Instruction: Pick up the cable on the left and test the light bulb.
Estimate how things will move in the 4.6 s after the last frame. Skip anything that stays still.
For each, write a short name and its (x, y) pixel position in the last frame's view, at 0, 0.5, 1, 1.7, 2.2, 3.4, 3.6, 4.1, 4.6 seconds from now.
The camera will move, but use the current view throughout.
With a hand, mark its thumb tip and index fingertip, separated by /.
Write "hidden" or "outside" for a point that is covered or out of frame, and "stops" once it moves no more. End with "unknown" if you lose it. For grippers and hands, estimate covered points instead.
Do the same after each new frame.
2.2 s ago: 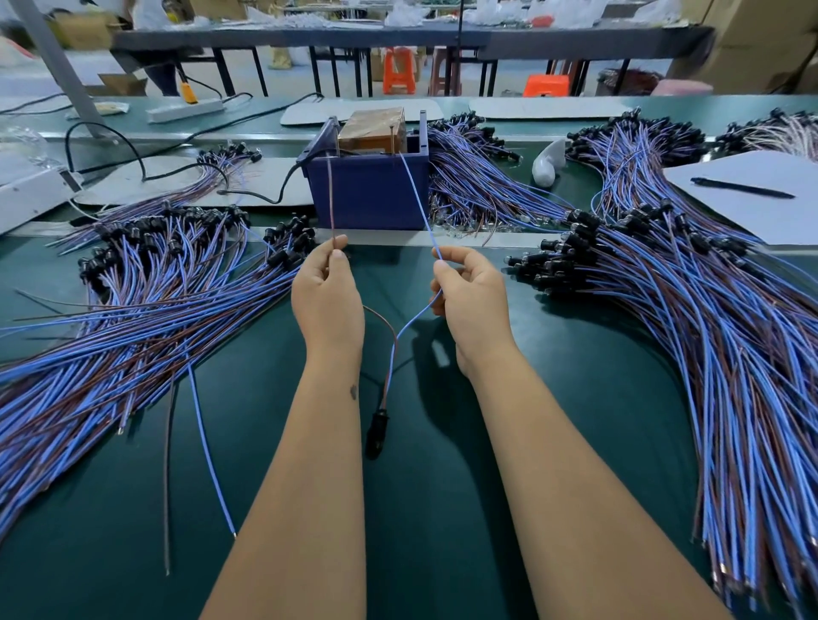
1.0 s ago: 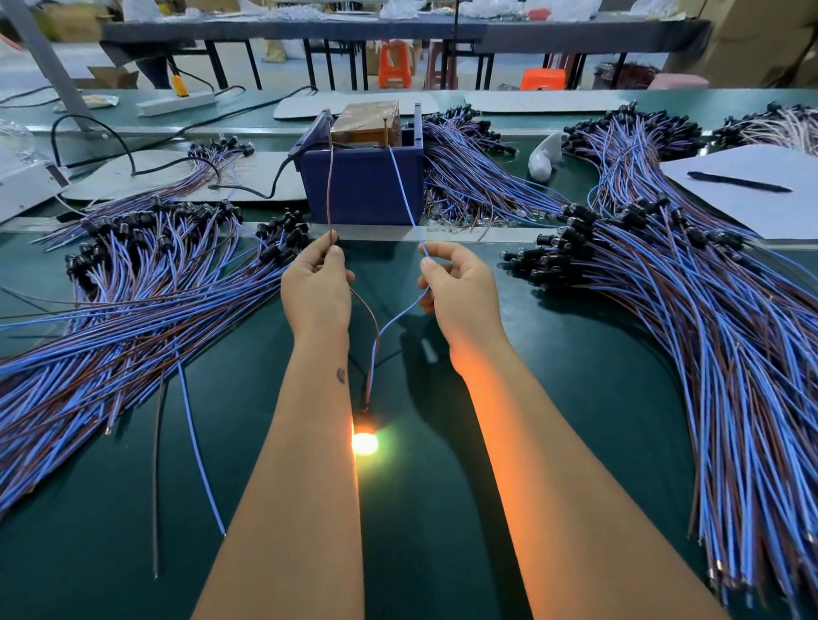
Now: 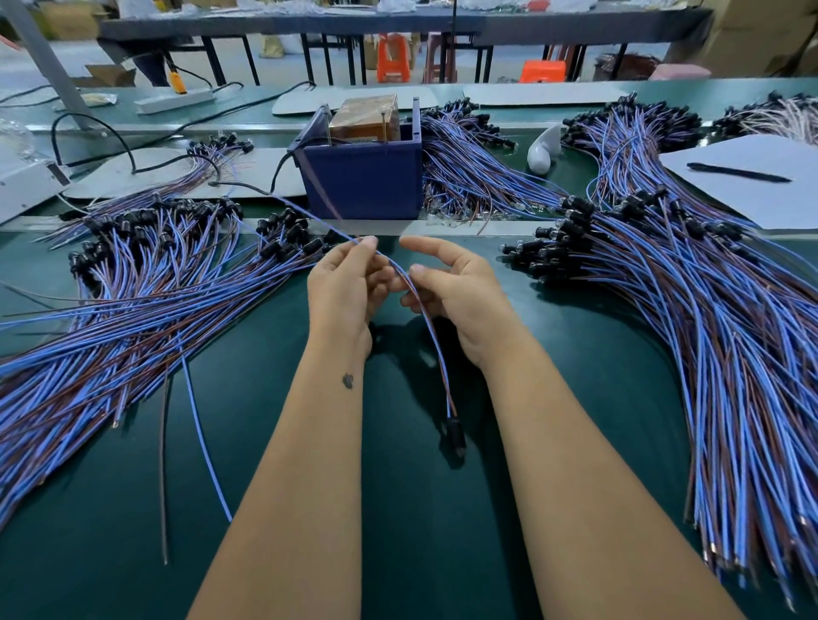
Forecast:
blue and brown cable with bulb socket: (391, 262) (449, 272) (614, 321) hidden hidden hidden hidden hidden hidden
blue and brown cable with bulb socket: hidden hidden hidden hidden (245, 283) (421, 259) (447, 260) (418, 282) (412, 272)
left hand: (373, 242)/(374, 250) (451, 280)/(439, 289) (632, 321)/(639, 312) (529, 308)/(544, 328) (355, 277)/(333, 239) (475, 272)/(462, 340) (466, 277)/(464, 335) (412, 251)/(427, 262) (406, 255)/(420, 270)
right hand: (414, 270)/(398, 244) (471, 230)/(461, 228) (611, 234)/(588, 251) (528, 220)/(519, 213) (458, 265)/(440, 263) (449, 244)/(433, 249) (449, 247)/(437, 247) (416, 268)/(412, 266) (415, 275)/(404, 274)

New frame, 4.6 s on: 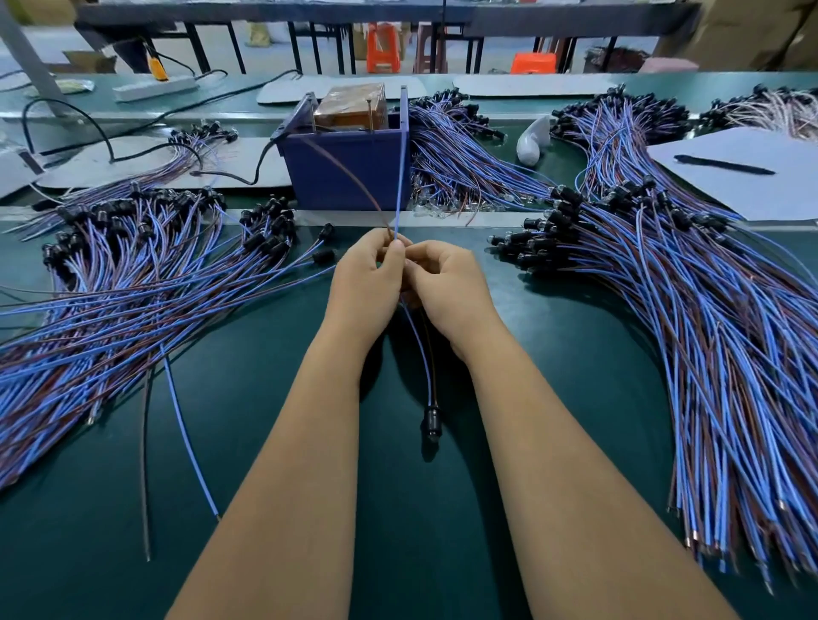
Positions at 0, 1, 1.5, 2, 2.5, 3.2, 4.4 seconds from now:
blue and brown cable with bulb socket: (399, 262) (355, 309) (355, 309) (350, 306) (393, 273) (429, 263) (685, 324)
left hand: (393, 245)/(407, 261) (340, 232)/(360, 226) (326, 246)/(348, 236) (317, 247)/(335, 237) (388, 234)/(407, 232) (419, 269)/(416, 271) (595, 360)/(616, 356)
right hand: (402, 265)/(391, 265) (441, 232)/(435, 228) (445, 234)/(436, 232) (446, 235)/(437, 231) (404, 247)/(397, 243) (473, 227)/(467, 235) (677, 237)/(677, 240)

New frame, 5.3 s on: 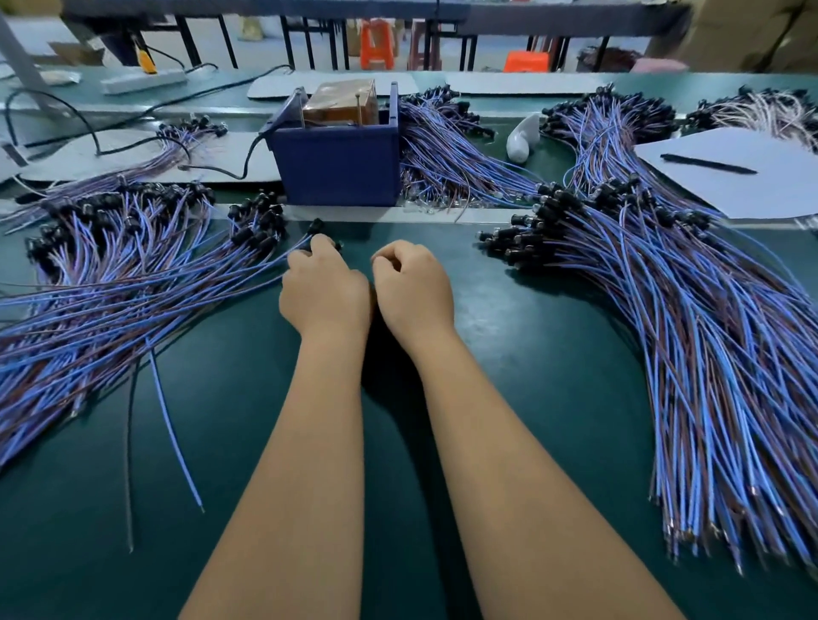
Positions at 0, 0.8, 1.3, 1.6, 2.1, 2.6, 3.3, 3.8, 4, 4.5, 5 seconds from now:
blue and brown cable with bulb socket: (243, 291) (425, 241) (383, 274) (387, 265) (349, 273) (345, 287) (338, 294) (337, 303) (341, 312) stops
left hand: (337, 273)/(325, 249) (438, 253)/(432, 300) (378, 235)/(398, 244) (377, 236)/(382, 231) (342, 231)/(353, 219) (338, 240)/(352, 228) (319, 243)/(329, 232) (309, 246)/(319, 235) (301, 249)/(311, 235) (304, 245)/(311, 232) (292, 245)/(295, 232)
right hand: (383, 259)/(369, 264) (428, 227)/(406, 229) (386, 257)/(368, 262) (378, 247)/(371, 262) (400, 229)/(388, 207) (421, 223)/(413, 195) (411, 236)/(399, 209) (406, 239)/(392, 215) stops

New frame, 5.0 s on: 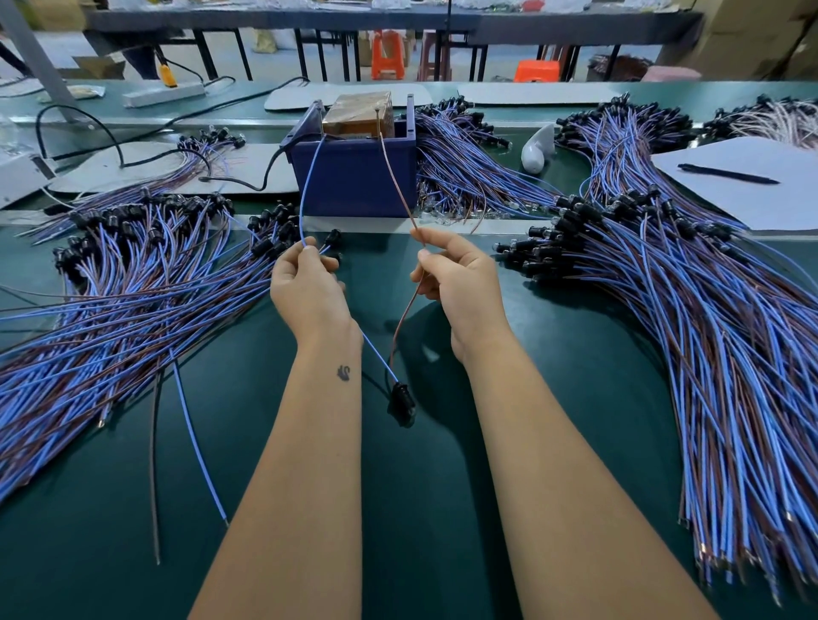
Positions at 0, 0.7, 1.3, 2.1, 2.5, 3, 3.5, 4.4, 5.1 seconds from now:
blue and brown cable with bulb socket: (355, 323) (356, 326) (357, 328) (393, 251) (437, 247) (584, 302) (677, 335) hidden hidden
blue and brown cable with bulb socket: hidden hidden hidden hidden hidden hidden hidden (254, 307) (298, 247)
left hand: (312, 257)/(315, 244) (314, 254)/(319, 241) (316, 258)/(319, 243) (367, 219)/(376, 223) (423, 252)/(426, 257) (557, 315)/(580, 300) (534, 316)/(562, 310) (316, 282)/(314, 261) (372, 244)/(398, 224)
right hand: (423, 256)/(409, 232) (417, 270)/(396, 250) (423, 272)/(400, 264) (407, 255)/(395, 240) (478, 224)/(452, 222) (569, 207)/(558, 225) (659, 228)/(665, 202) (398, 277)/(385, 269) (417, 255)/(393, 258)

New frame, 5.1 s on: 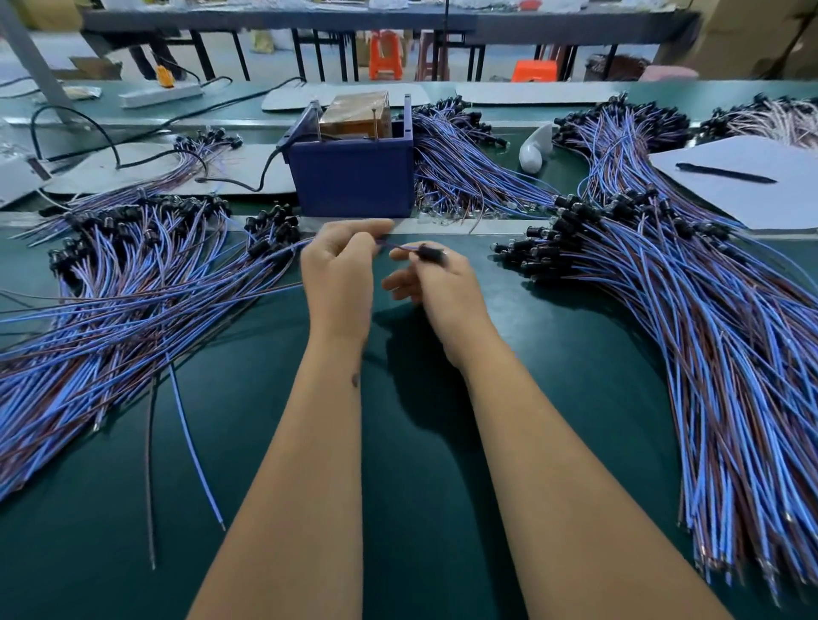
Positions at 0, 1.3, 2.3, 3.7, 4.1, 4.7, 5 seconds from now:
blue and brown cable with bulb socket: (294, 248) (414, 258) (351, 316) (342, 313) stops
left hand: (368, 245)/(395, 224) (407, 247)/(406, 253) (332, 249)/(350, 240) (327, 247)/(341, 238) (325, 244)/(340, 239) (324, 246)/(338, 239) (323, 250)/(335, 236)
right hand: (414, 255)/(390, 259) (415, 262)/(409, 266) (457, 239)/(450, 234) (451, 234)/(442, 228) stops

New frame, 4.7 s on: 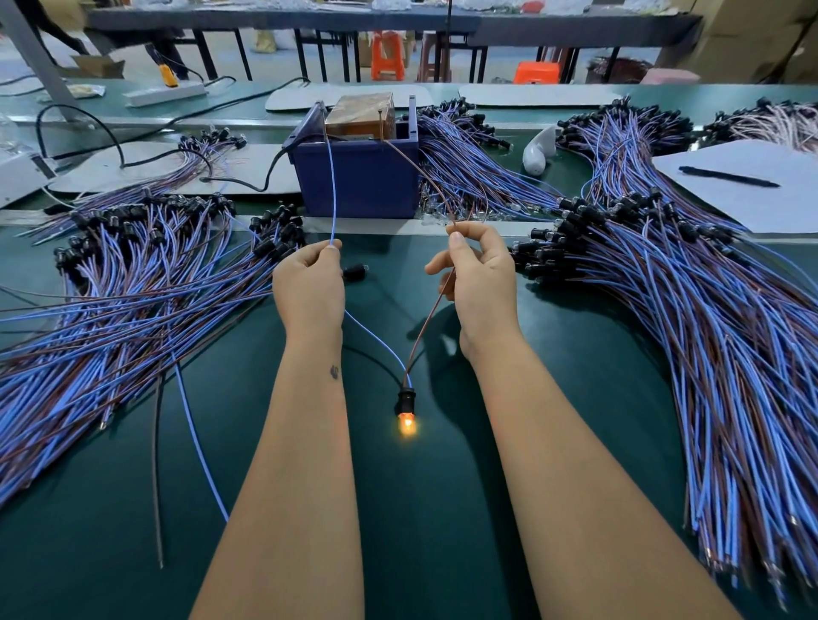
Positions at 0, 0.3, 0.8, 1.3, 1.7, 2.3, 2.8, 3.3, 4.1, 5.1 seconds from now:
blue and brown cable with bulb socket: (346, 311) (346, 310) (345, 301) (392, 258) (422, 255) (658, 341) hidden hidden hidden hidden
blue and brown cable with bulb socket: (243, 303) (243, 303) (243, 303) (243, 303) (243, 303) (243, 303) (243, 303) (258, 298) (491, 277) (385, 272)
left hand: (330, 247)/(344, 240) (329, 251)/(341, 237) (331, 248)/(346, 243) (381, 225)/(394, 233) (405, 252)/(411, 259) (588, 350)/(587, 338) (456, 274)/(459, 257) (351, 268)/(358, 250) (481, 282)/(474, 333) (376, 244)/(393, 246)
right hand: (458, 237)/(447, 231) (458, 236)/(448, 229) (461, 234)/(453, 228) (414, 246)/(396, 249) (476, 224)/(448, 230) (633, 204)/(620, 231) (527, 229)/(534, 209) (421, 271)/(411, 273) (479, 236)/(454, 247) (414, 258)/(397, 293)

